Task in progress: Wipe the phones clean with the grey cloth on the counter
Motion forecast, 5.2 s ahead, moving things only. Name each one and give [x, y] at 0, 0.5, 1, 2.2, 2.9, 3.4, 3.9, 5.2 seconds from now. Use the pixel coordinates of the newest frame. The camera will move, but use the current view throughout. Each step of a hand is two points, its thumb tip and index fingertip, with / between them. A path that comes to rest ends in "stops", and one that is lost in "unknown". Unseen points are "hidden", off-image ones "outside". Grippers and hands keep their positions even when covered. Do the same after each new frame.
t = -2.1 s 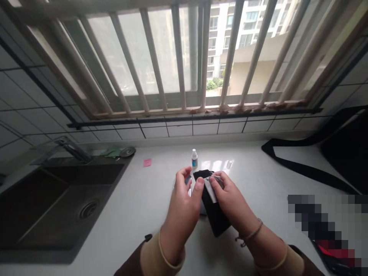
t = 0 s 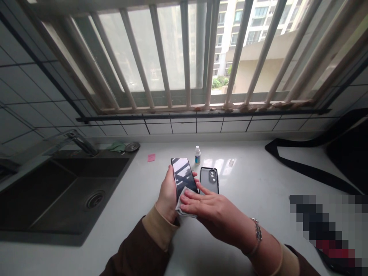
grey phone with barcode sticker: [185, 182] [196, 190] [198, 195] [203, 205] [198, 192] [206, 212] [188, 185] [180, 179]
grey cloth: [184, 203] [225, 164] [198, 177] [215, 169] [217, 178] [208, 174] [186, 207] [203, 190]
left hand: [173, 167]/[191, 169] [189, 169]/[207, 177] [192, 171]/[209, 172] [202, 178]/[223, 195] [192, 169]/[212, 180] [201, 179]/[224, 201] [177, 167]/[196, 175] [169, 168]/[184, 167]
right hand: [196, 212]/[178, 212] [228, 166]/[223, 159] [208, 189]/[194, 183] [221, 173]/[214, 165] [220, 169]/[211, 171] [213, 182]/[203, 169] [198, 224]/[181, 222] [206, 190]/[196, 183]

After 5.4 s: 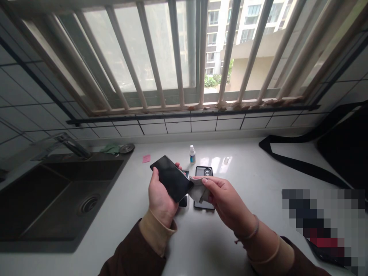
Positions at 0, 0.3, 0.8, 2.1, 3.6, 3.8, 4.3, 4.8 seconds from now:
grey phone with barcode sticker: [172, 179] [170, 182] [160, 179] [179, 188] [178, 190] [180, 188] [196, 209] [187, 199]
grey cloth: [200, 190] [201, 188] [199, 202] [211, 192] [198, 220] [206, 193] [196, 178] [187, 193]
left hand: [157, 167]/[172, 163] [175, 174]/[171, 167] [146, 170]/[159, 166] [159, 164]/[178, 171] [149, 173]/[186, 166] [158, 166]/[188, 168] [188, 174]/[217, 191] [180, 170]/[201, 175]
right hand: [203, 179]/[193, 179] [204, 175]/[199, 177] [199, 190]/[190, 194] [211, 175]/[199, 179] [204, 204]/[199, 214] [205, 177]/[198, 181] [204, 185]/[192, 174] [193, 208]/[181, 200]

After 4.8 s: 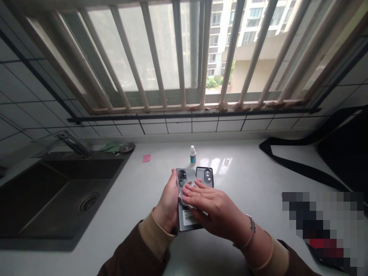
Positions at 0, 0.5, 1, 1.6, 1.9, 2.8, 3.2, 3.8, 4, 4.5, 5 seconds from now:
grey phone with barcode sticker: [187, 199] [197, 215] [188, 199] [180, 190] [195, 207] [181, 189] [192, 205] [174, 185] [170, 183] [163, 180] [172, 181]
grey cloth: [187, 193] [215, 170] [185, 194] [191, 204] [213, 169] [187, 219] [214, 168] [188, 202] [203, 184] [195, 205] [204, 181]
left hand: [180, 170]/[202, 176] [194, 177]/[215, 201] [180, 169]/[199, 180] [166, 167]/[189, 172] [191, 173]/[213, 188] [165, 167]/[187, 170] [187, 169]/[209, 185] [153, 169]/[176, 166] [145, 170]/[169, 165] [137, 178]/[159, 164] [144, 170]/[170, 165]
right hand: [193, 208]/[181, 201] [219, 169]/[210, 165] [192, 205]/[178, 201] [197, 195]/[187, 200] [216, 169]/[210, 164] [192, 217]/[182, 227] [217, 172]/[210, 164] [199, 207]/[187, 210] [208, 180]/[199, 182] [191, 194]/[185, 202] [206, 177]/[198, 173]

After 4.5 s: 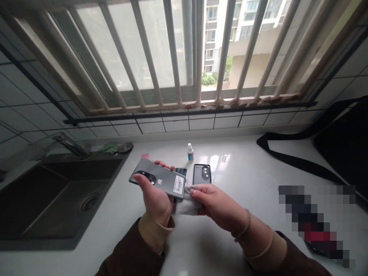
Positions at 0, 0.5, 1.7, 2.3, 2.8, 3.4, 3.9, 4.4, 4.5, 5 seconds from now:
grey phone with barcode sticker: [159, 179] [168, 179] [195, 196] [195, 207] [195, 219] [193, 202] [193, 203] [191, 199] [190, 198] [202, 196]
grey cloth: [191, 202] [200, 178] [199, 172] [202, 170] [198, 182] [212, 172] [207, 154] [202, 157] stops
left hand: [133, 177]/[156, 162] [140, 169]/[167, 163] [179, 168]/[195, 165] [187, 173]/[209, 201] [197, 180]/[213, 216] [179, 168]/[208, 185] [179, 169]/[207, 189] [183, 173]/[203, 186] [189, 180]/[202, 184] [208, 194]/[204, 179]
right hand: [188, 191]/[182, 198] [203, 174]/[195, 170] [199, 179]/[191, 169] [205, 174]/[196, 168] [202, 183]/[190, 177] [216, 162]/[208, 163] [206, 152]/[204, 150] [202, 153]/[206, 155] [200, 154]/[204, 160] [206, 165]/[200, 174]

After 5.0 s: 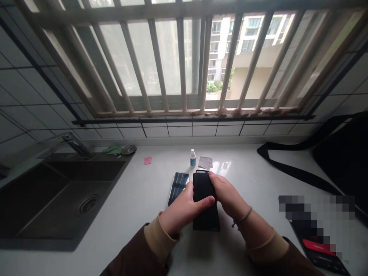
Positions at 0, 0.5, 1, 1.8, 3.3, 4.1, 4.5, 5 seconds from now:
grey phone with barcode sticker: [205, 201] [218, 190] [219, 190] [210, 192] [209, 185] stops
phone with light-coloured rim: [179, 187] [179, 187] [179, 187] [179, 187] [183, 187] [204, 185] [205, 198] [194, 188]
black phone case: [201, 171] [201, 171] [201, 171] [208, 191] [209, 185] stops
left hand: [211, 199]/[207, 184] [199, 193]/[200, 189] [201, 204]/[202, 206] [208, 218]/[208, 202] [187, 192]/[176, 175] [205, 194]/[195, 174] [192, 172]/[198, 178] [179, 167]/[184, 171]
right hand: [209, 170]/[202, 179] [222, 166]/[217, 173] [222, 167]/[218, 168] [210, 170]/[214, 173] [211, 171]/[210, 167] [200, 177]/[197, 184] [200, 179]/[195, 187] [195, 202]/[188, 206]

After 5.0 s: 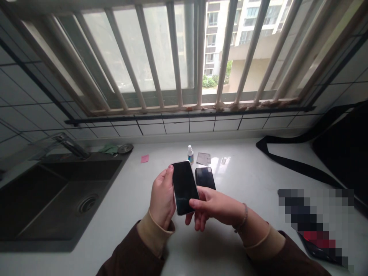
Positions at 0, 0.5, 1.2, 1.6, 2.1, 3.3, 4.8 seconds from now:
grey phone with barcode sticker: [206, 182] [206, 182] [206, 182] [206, 182] [206, 182] [206, 190] [192, 187]
phone with light-coloured rim: [185, 188] [182, 186] [177, 181] [178, 181] [178, 181] [177, 192] [178, 206]
black phone case: [206, 182] [206, 182] [206, 182] [206, 182] [206, 182] [205, 190] [192, 187]
left hand: [174, 165]/[180, 169] [168, 164]/[174, 167] [155, 172]/[164, 165] [156, 174]/[166, 167] [156, 173]/[167, 167] [184, 179]/[173, 171] [181, 168]/[186, 175]
right hand: [190, 200]/[185, 204] [189, 205]/[185, 203] [186, 215]/[184, 202] [182, 213]/[181, 215] [182, 211]/[185, 219] [200, 179]/[203, 174] [190, 196]/[193, 167]

